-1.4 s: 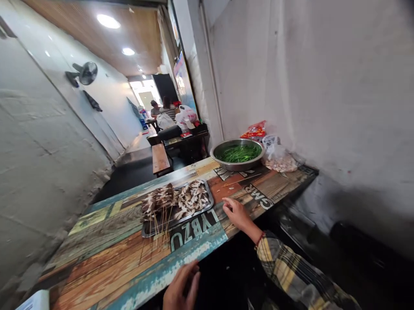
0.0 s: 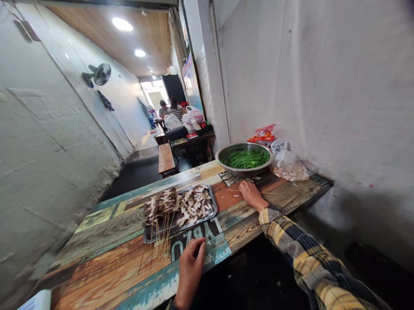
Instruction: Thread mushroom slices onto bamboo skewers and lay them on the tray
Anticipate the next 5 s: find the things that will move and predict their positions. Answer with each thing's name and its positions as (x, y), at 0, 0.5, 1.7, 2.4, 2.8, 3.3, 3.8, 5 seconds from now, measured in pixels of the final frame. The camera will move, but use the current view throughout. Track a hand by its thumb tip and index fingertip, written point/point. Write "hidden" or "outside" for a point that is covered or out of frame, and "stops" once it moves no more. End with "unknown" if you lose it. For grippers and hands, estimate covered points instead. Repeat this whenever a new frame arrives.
bamboo skewer: hidden hidden (281, 206) (276, 207) (265, 198) (241, 198) hidden hidden
bamboo skewer: hidden hidden (283, 206) (278, 206) (268, 196) (265, 191) stops
left hand: (206, 242)/(207, 241) (209, 241)/(208, 241) (223, 183)/(223, 190) (231, 209)/(233, 205) (222, 230)/(225, 228) (217, 234)/(221, 232) (218, 235)/(222, 233) (204, 215)/(199, 207)
right hand: (242, 189)/(241, 190) (239, 190)/(239, 192) (258, 203)/(259, 208) (257, 204)/(253, 203) (246, 195)/(244, 196) (217, 191)/(216, 189) (232, 187)/(233, 188) (224, 188)/(222, 186)

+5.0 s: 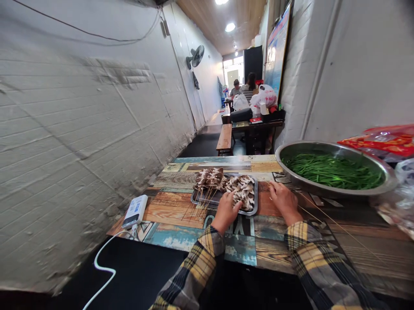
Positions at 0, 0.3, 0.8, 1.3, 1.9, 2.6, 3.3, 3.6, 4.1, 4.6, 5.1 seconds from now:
bamboo skewer: hidden hidden hidden hidden (278, 213) (280, 240) (264, 220) (264, 220) (260, 215) stops
mushroom slice: hidden hidden hidden hidden hidden hidden hidden (232, 192) (239, 188) stops
left hand: (241, 204)/(238, 193) (236, 193)/(237, 188) (240, 186)/(242, 179) (232, 186)/(234, 183) (244, 224)/(245, 228) (257, 253)/(256, 250) (232, 198)/(234, 199) (236, 195)/(237, 197) (240, 186)/(239, 188) (239, 186)/(240, 187) (237, 185)/(237, 186)
right hand: (272, 187)/(270, 183) (271, 187)/(269, 184) (272, 185)/(270, 183) (263, 189)/(259, 186) (255, 217)/(251, 213) (274, 205)/(268, 195) (251, 191)/(246, 190) (251, 191)/(245, 191) (245, 196)/(238, 189) stops

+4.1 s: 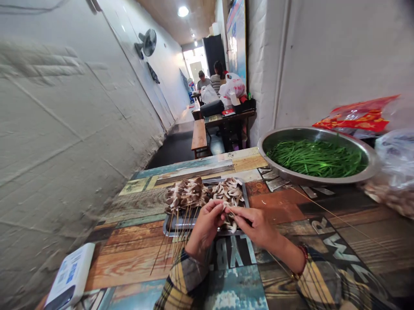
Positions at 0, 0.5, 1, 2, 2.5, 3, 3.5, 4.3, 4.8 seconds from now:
mushroom slice: (224, 207) (225, 205) (222, 209) (223, 209) (223, 210) (222, 208) (222, 207) (230, 214) (237, 203)
left hand: (225, 206)/(225, 205) (224, 206)/(226, 204) (221, 205)/(222, 204) (222, 206)/(222, 205) (224, 208)/(222, 208) (222, 207)/(222, 206) (223, 207)/(223, 207) (231, 211)/(230, 216) (210, 201)/(213, 201)
right hand: (236, 218)/(224, 210) (237, 215)/(229, 208) (237, 219)/(226, 211) (235, 220)/(225, 215) (234, 220)/(224, 213) (234, 220)/(223, 212) (234, 221)/(223, 209) (233, 217)/(231, 222) (240, 205)/(237, 209)

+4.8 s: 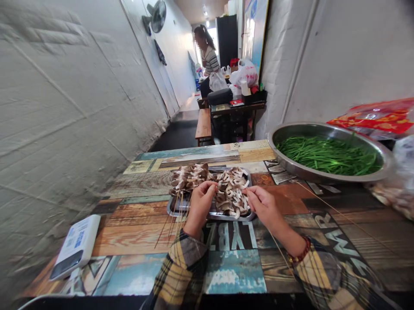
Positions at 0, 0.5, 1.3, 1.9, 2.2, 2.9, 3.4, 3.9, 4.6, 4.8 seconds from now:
bamboo skewer: (268, 230) (264, 228) (259, 228) (257, 228) (256, 228) (257, 229) (257, 229) (258, 227) (256, 225) (259, 228)
mushroom slice: (243, 189) (240, 192) (237, 196) (233, 199) (232, 200) (233, 199) stops
mushroom slice: hidden hidden (223, 188) (224, 188) (223, 183) (229, 188) (229, 190) (230, 191) (232, 190) (233, 194)
left hand: (216, 185)/(218, 186) (225, 189)/(226, 192) (225, 187)/(223, 188) (224, 185)/(222, 184) (223, 184)/(223, 180) (228, 190)/(227, 186) (228, 188)/(227, 187) (229, 189)/(228, 188) (231, 191)/(229, 192) (232, 192)/(230, 194)
right hand: (247, 192)/(243, 196) (244, 190)/(239, 195) (240, 198)/(234, 202) (237, 201)/(233, 206) (235, 203)/(232, 209) (236, 202)/(232, 207) (237, 202)/(232, 206) (238, 202)/(234, 206) (240, 201)/(237, 207) (240, 200)/(238, 208)

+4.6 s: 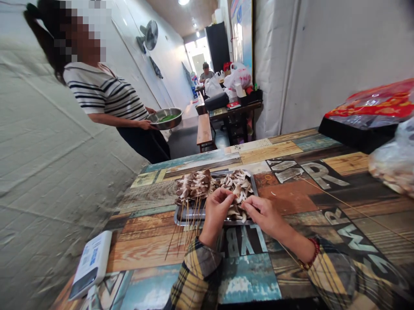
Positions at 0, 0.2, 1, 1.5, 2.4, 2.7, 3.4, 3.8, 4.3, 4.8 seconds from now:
bamboo skewer: (264, 229) (267, 233) (262, 230) (267, 234) (278, 226) (279, 226) (271, 231) (270, 230) (271, 230) (270, 234)
mushroom slice: (240, 204) (241, 207) (237, 207) (240, 205) (252, 189) (252, 190) (245, 196) (245, 201) (245, 202) (241, 206)
mushroom slice: (236, 195) (237, 199) (234, 200) (238, 199) (250, 186) (250, 187) (243, 193) (243, 198) (243, 199) (239, 204)
left hand: (235, 197)/(233, 198) (236, 198)/(235, 200) (234, 196)/(234, 201) (240, 198)/(239, 204) (230, 190)/(236, 181) (233, 190)/(236, 193) (232, 193)/(231, 192) (227, 193)/(226, 192) stops
right hand: (245, 206)/(243, 213) (245, 205)/(244, 214) (240, 205)/(239, 214) (244, 205)/(242, 213) (254, 191)/(253, 198) (254, 191)/(253, 198) (249, 199)/(247, 206) (247, 202)/(246, 210) (247, 203)/(247, 210) (244, 207)/(244, 214)

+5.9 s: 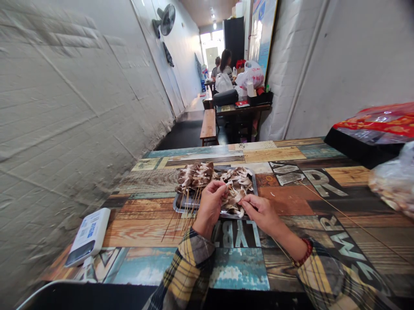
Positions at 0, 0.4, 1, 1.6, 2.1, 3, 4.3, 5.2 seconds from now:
bamboo skewer: (263, 228) (264, 228) (265, 228) (263, 227) (264, 226) (264, 227) (263, 231) (277, 226)
mushroom slice: (239, 201) (239, 200) (240, 199) (239, 200) (239, 200) (239, 199) (240, 198) (257, 183)
mushroom slice: (237, 198) (237, 198) (238, 196) (237, 198) (237, 197) (237, 197) (239, 195) (255, 181)
mushroom slice: (228, 187) (230, 188) (230, 185) (227, 186) (229, 187) (230, 188) (237, 193) (253, 179)
left hand: (229, 186)/(225, 187) (231, 187)/(228, 189) (230, 185)/(232, 186) (225, 184)/(224, 186) (230, 187)/(228, 186) (231, 187)/(225, 180) (239, 193)/(236, 199) (235, 195)/(238, 194)
right hand: (242, 203)/(239, 208) (242, 202)/(240, 208) (243, 198)/(241, 206) (242, 202)/(239, 208) (243, 201)/(240, 207) (242, 202)/(240, 208) (242, 200)/(243, 210) (258, 186)/(257, 192)

